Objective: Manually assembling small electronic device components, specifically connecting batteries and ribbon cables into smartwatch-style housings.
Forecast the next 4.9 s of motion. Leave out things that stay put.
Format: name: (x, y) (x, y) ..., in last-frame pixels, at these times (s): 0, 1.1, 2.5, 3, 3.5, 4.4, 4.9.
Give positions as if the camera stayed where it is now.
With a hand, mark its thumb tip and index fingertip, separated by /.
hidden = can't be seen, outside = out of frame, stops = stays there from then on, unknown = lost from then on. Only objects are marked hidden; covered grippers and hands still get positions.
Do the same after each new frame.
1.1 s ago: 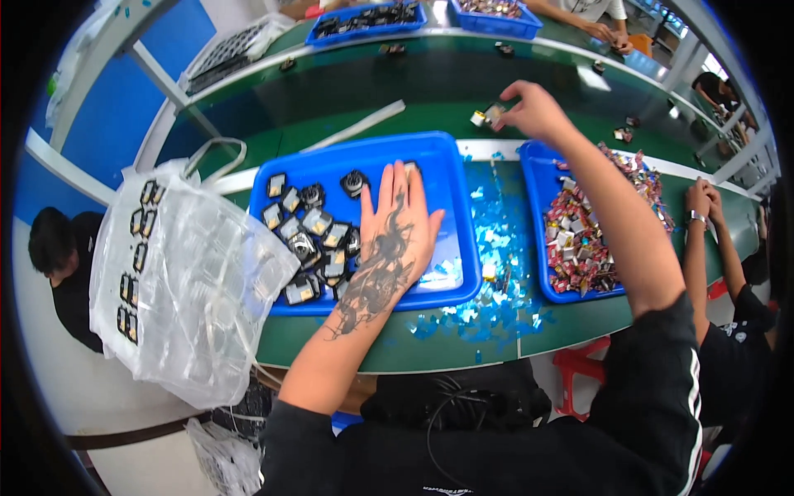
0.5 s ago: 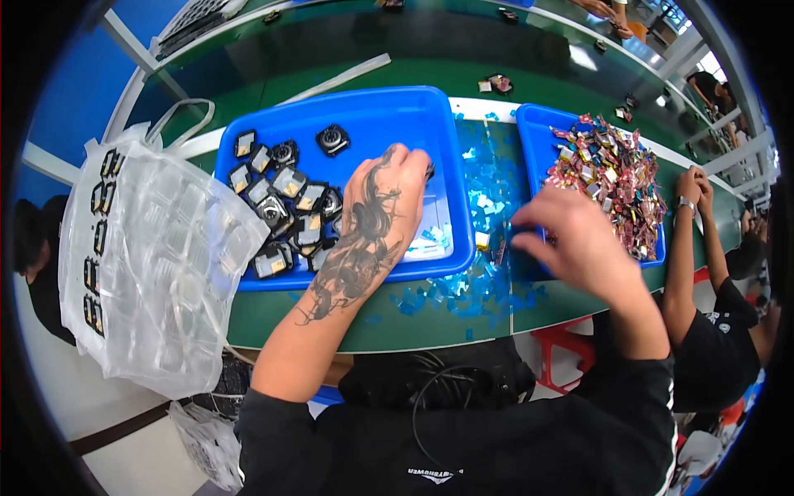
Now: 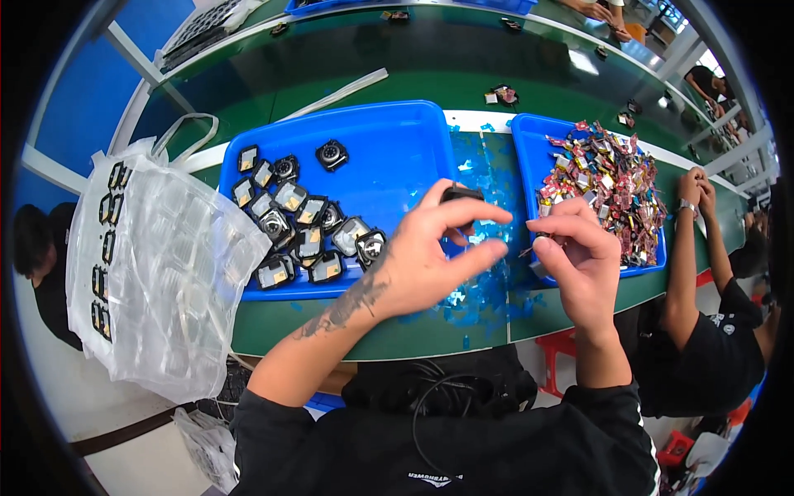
black smartwatch housing: (462, 196) (471, 228) (493, 211) (503, 212) (500, 218) (489, 213) (493, 247)
red circuit board with battery and ribbon cable: (530, 252) (519, 255) (498, 232) (495, 251) (489, 257) (505, 273) (508, 272)
left hand: (492, 247)/(504, 221) (497, 264)/(499, 252) (485, 235)/(496, 188) (489, 245)/(498, 201) (486, 242)/(494, 204) (475, 245)/(496, 214) (478, 267)/(495, 251)
right hand: (533, 249)/(532, 232) (534, 240)/(532, 240) (504, 232)/(506, 222) (506, 236)/(510, 227) (505, 232)/(523, 237) (504, 267)/(513, 259) (519, 265)/(517, 251)

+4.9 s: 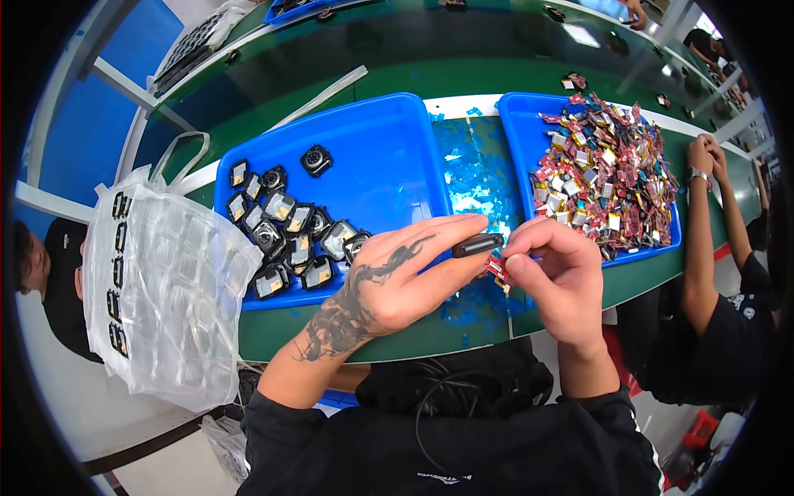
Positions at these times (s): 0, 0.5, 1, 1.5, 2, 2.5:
black smartwatch housing: (478, 244) (486, 249) (498, 234) (498, 241) (475, 68) (454, 72)
red circuit board with battery and ribbon cable: (498, 269) (504, 265) (501, 252) (498, 253) (482, 77) (462, 75)
left hand: (466, 265)/(479, 248) (481, 276)/(486, 267) (488, 267)/(503, 232) (488, 264)/(501, 223) (479, 245)/(473, 190) (436, 213)/(446, 181)
right hand: (509, 261)/(506, 246) (510, 266)/(529, 240) (509, 254)/(539, 231) (499, 252)/(529, 208) (481, 82)/(488, 67) (469, 78)/(472, 88)

